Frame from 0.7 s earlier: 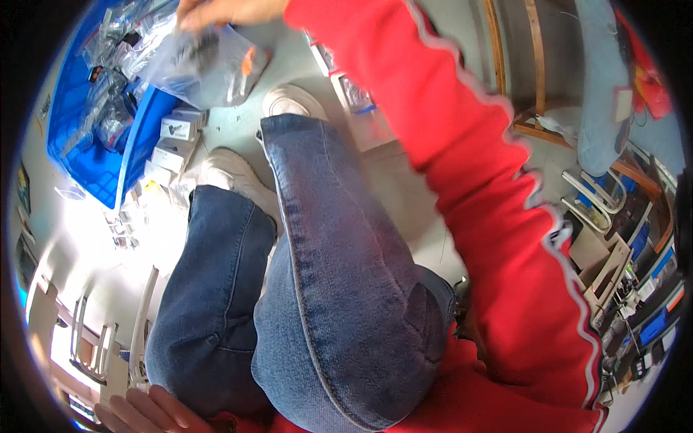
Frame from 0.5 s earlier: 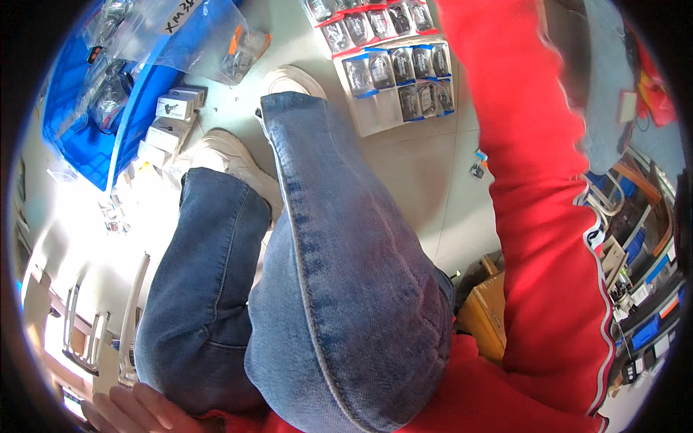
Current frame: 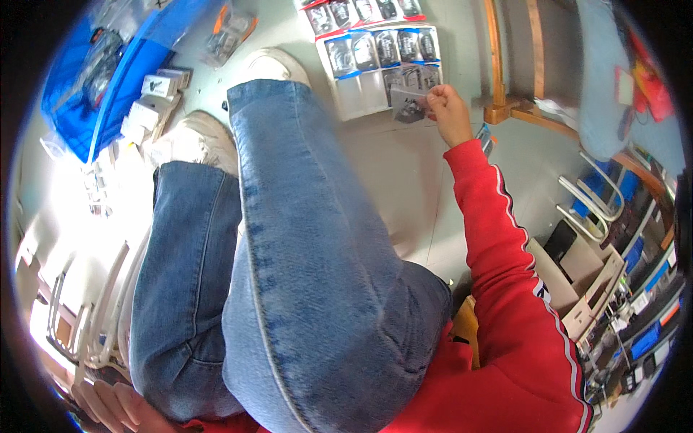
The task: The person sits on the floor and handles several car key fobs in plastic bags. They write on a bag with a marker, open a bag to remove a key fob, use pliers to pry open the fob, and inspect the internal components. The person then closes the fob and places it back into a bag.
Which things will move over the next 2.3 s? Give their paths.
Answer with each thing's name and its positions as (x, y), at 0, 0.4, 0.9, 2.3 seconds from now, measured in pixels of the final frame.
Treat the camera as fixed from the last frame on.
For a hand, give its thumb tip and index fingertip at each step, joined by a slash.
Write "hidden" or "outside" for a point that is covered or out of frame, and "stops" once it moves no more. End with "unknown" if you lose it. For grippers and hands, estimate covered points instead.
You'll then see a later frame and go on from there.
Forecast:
black key fob in small clear plastic bag: (409, 108) (375, 89) (376, 86) (368, 80)
right hand: (428, 94)/(428, 94) (395, 69)/(401, 58) (361, 94)/(389, 78) (361, 88)/(379, 79)

